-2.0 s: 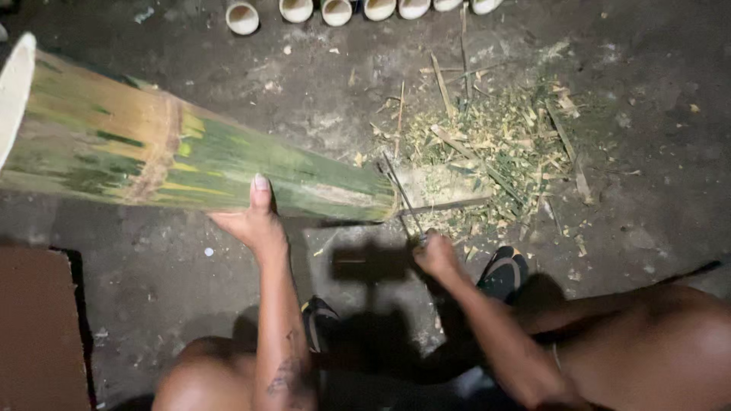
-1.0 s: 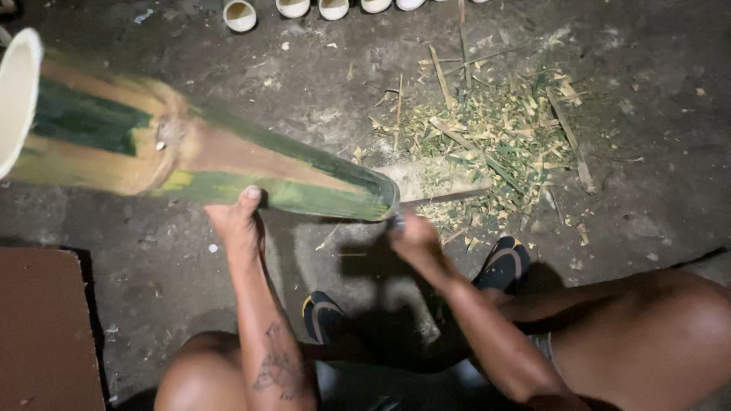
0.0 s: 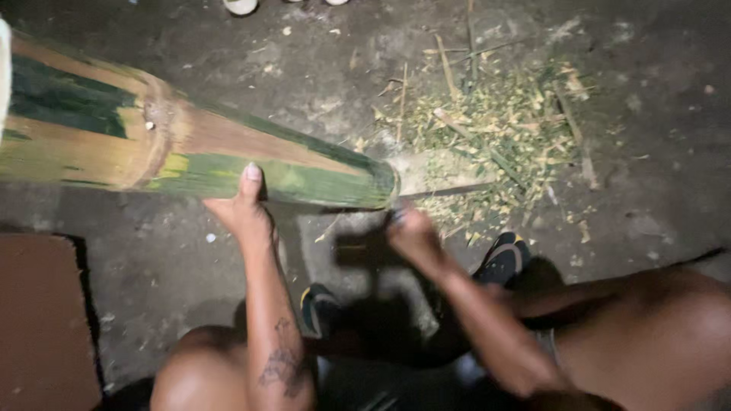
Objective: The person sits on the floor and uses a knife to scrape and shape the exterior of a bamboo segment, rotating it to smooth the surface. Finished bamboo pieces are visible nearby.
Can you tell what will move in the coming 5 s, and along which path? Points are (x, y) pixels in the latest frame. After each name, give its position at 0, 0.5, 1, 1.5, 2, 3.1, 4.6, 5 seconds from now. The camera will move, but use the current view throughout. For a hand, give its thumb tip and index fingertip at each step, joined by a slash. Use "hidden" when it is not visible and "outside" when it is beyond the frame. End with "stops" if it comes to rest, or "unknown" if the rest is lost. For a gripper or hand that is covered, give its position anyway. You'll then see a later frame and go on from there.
large green bamboo segment: (194, 146) (195, 156) (195, 160) (188, 166) (197, 152) (203, 153) (199, 150) (194, 148)
long knife with dark handle: (388, 188) (374, 196) (353, 195) (325, 188) (388, 198) (365, 198) (353, 189) (378, 189)
left hand: (257, 172)/(215, 162) (250, 178)/(202, 179) (253, 172)/(201, 178) (245, 168)/(192, 184) (256, 158)/(193, 175) (254, 181)/(209, 160) (248, 158)/(187, 166) (241, 155)/(185, 169)
right hand: (396, 229)/(403, 206) (393, 243)/(399, 225) (386, 245)/(392, 232) (382, 253)/(390, 240) (397, 241)/(407, 231) (384, 243)/(394, 223) (381, 244)/(389, 230) (400, 235)/(405, 219)

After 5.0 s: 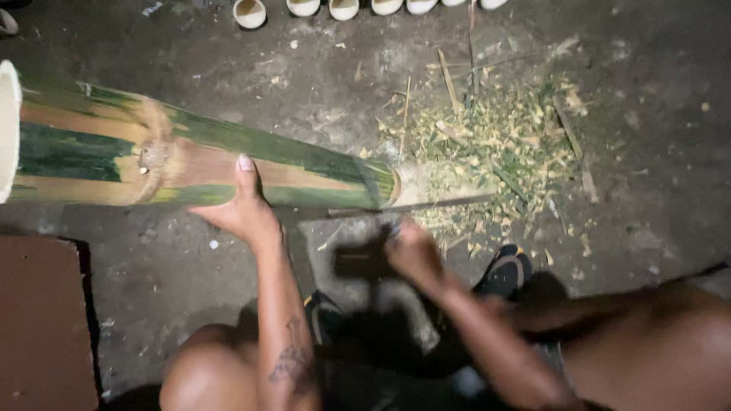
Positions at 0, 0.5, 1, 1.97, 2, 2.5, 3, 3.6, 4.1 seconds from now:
large green bamboo segment: (199, 158) (204, 158) (216, 144) (202, 151) (205, 153) (208, 163) (203, 151) (198, 161) (197, 165)
long knife with dark handle: (377, 200) (368, 189) (409, 212) (385, 212) (402, 197) (404, 197) (397, 197) (346, 199) (341, 189)
left hand: (244, 165)/(189, 178) (251, 169)/(192, 173) (250, 191)/(226, 155) (251, 192)/(208, 164) (251, 192)/(206, 165) (248, 186)/(205, 156) (253, 179)/(205, 157) (243, 178)/(193, 170) (243, 176)/(183, 175)
right hand: (398, 245)/(403, 229) (397, 248)/(408, 233) (418, 255)/(426, 248) (385, 236)/(391, 237) (389, 233)/(397, 234) (404, 234)/(415, 230) (385, 222)/(398, 221) (369, 259)/(378, 240) (374, 247)/(384, 236)

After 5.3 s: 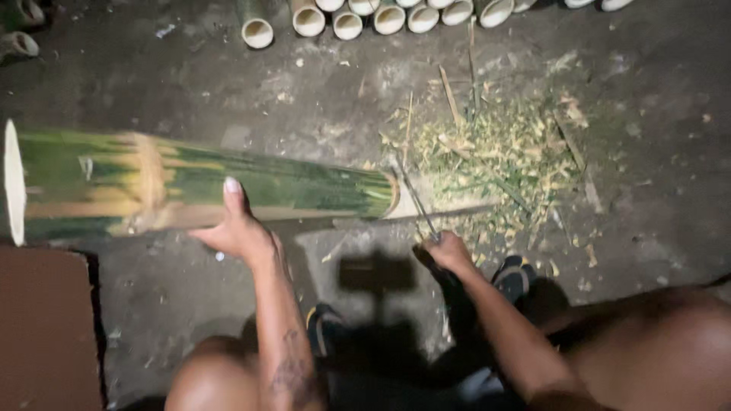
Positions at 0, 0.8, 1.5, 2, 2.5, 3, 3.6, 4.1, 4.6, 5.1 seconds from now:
large green bamboo segment: (196, 185) (200, 169) (202, 170) (198, 173) (199, 174) (192, 181) (193, 193) (210, 158) (205, 165) (204, 155)
long knife with dark handle: (415, 201) (396, 190) (356, 203) (331, 211) (351, 208) (396, 215) (400, 205) (331, 200) (324, 190) (321, 193)
left hand: (235, 181)/(189, 194) (260, 187)/(206, 185) (267, 186)/(206, 189) (259, 181)/(192, 203) (259, 179)/(195, 199) (251, 183)/(198, 200) (243, 181)/(197, 208) (263, 195)/(221, 176) (254, 202)/(225, 178) (260, 180)/(216, 167)
right hand: (421, 234)/(433, 232) (390, 234)/(395, 243) (379, 255)/(387, 244) (366, 269)/(374, 257) (381, 260)/(386, 249) (402, 244)/(407, 242) (410, 245)/(421, 245) (365, 257)/(373, 237) (371, 264)/(377, 250) (369, 263)/(373, 252)

